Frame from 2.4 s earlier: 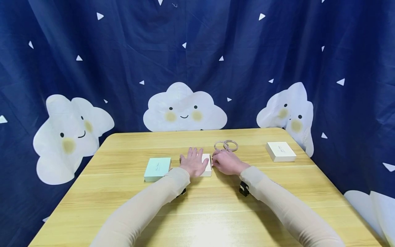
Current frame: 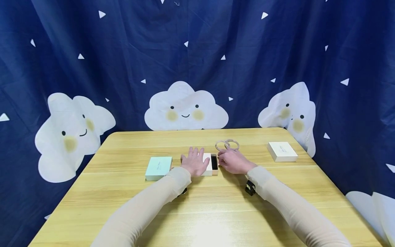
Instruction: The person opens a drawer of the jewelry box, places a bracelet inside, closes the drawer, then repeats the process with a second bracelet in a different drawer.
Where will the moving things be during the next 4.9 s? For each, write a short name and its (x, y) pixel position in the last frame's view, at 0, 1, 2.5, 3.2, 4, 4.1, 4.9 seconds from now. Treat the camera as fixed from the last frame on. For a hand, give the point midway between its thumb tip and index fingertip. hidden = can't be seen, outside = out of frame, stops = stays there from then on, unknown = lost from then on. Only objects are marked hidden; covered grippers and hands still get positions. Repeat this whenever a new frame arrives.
right hand: (220, 164) (222, 164) (225, 165) (226, 164) (229, 164) stops

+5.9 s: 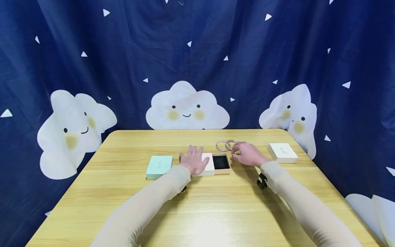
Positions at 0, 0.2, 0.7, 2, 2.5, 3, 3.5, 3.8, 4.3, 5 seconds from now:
silver bangle bracelet: (232, 145) (232, 145) (232, 145) (232, 145) (232, 145) (232, 145) (232, 145) (230, 146) (228, 150) (224, 156)
right hand: (232, 156) (231, 152) (229, 147) (228, 147) (228, 147) (227, 146) (227, 146) (227, 148) (224, 153) (222, 159)

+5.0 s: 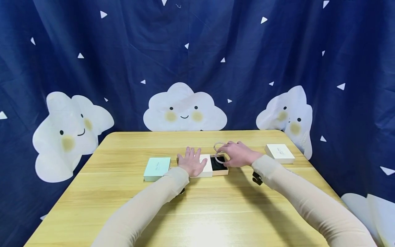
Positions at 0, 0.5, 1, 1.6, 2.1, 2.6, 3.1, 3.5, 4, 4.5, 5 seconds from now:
silver bangle bracelet: (222, 157) (219, 160) (217, 160) stops

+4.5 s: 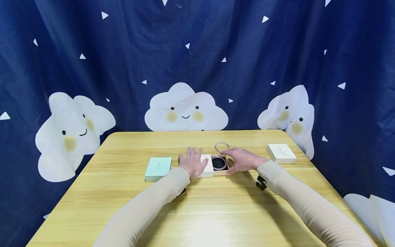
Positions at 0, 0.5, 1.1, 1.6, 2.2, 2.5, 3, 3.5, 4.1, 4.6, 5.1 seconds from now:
right hand: (222, 164) (221, 164) (218, 164) (218, 164) stops

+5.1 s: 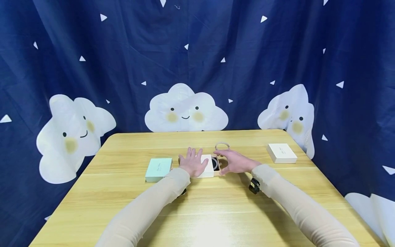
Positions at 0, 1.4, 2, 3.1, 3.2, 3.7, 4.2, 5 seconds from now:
white jewelry box with sliding drawer: (204, 165) (204, 166) (203, 166) (203, 166) (202, 166) (202, 166) (202, 166) (195, 167)
right hand: (215, 163) (210, 164) (210, 162) (210, 163) (209, 163) (208, 163) (208, 163) (201, 164)

